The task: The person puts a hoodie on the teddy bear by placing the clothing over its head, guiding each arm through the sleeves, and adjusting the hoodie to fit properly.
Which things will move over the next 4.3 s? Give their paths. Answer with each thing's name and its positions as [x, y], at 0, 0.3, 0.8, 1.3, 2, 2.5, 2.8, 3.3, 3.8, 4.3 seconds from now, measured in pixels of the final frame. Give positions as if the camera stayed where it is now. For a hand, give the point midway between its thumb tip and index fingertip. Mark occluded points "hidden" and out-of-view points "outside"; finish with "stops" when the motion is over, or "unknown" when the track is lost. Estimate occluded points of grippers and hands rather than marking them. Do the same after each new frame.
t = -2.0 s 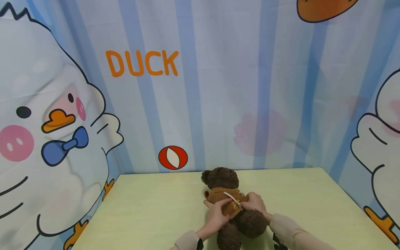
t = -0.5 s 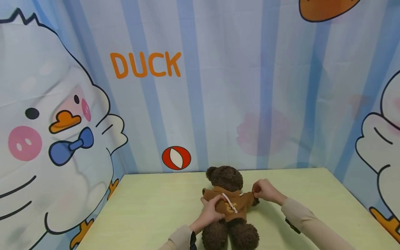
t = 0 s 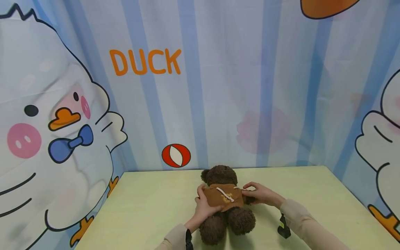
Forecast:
brown teddy bear: [224, 204] [223, 203] [225, 203] [228, 202] [229, 202] [233, 203] [233, 204] [231, 206] [234, 207] [236, 208]
small brown hoodie: [224, 197] [222, 196] [224, 197] [228, 196] [229, 196] [230, 197] [231, 197] [229, 199] [230, 201] [231, 202]
left hand: [213, 190] [208, 191] [209, 199] [213, 194] [213, 192] [211, 192] [209, 197] [209, 200] [208, 198] [209, 195]
right hand: [240, 184] [240, 184] [241, 186] [245, 190] [247, 191] [244, 189] [239, 190] [236, 192] [240, 192] [242, 194]

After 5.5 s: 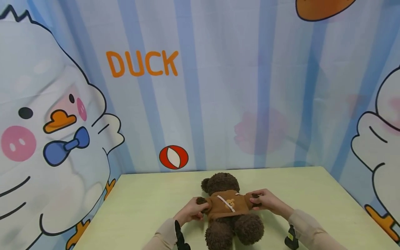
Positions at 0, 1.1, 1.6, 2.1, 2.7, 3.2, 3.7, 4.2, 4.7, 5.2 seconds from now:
brown teddy bear: [229, 210] [227, 209] [228, 207] [227, 207] [224, 206] [225, 206] [226, 205] [232, 203] [227, 205] [227, 204]
small brown hoodie: [228, 204] [227, 202] [227, 200] [225, 198] [223, 198] [224, 197] [225, 197] stops
left hand: [208, 197] [205, 197] [215, 209] [223, 207] [215, 203] unknown
right hand: [245, 192] [241, 192] [235, 204] [228, 202] [237, 191] unknown

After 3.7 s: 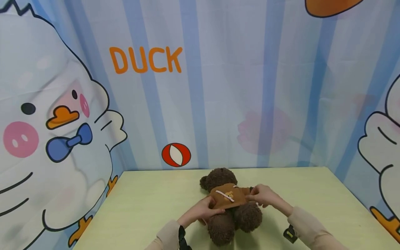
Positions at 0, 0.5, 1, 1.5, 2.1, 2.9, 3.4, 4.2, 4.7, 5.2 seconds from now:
left hand: [218, 201] [220, 188] [219, 190] [218, 195] [221, 191] [213, 186] [210, 191] [220, 191] [224, 199] [223, 201]
right hand: [243, 189] [236, 183] [236, 181] [233, 191] [245, 187] [244, 185] [247, 188] [235, 189] [235, 200] [234, 202]

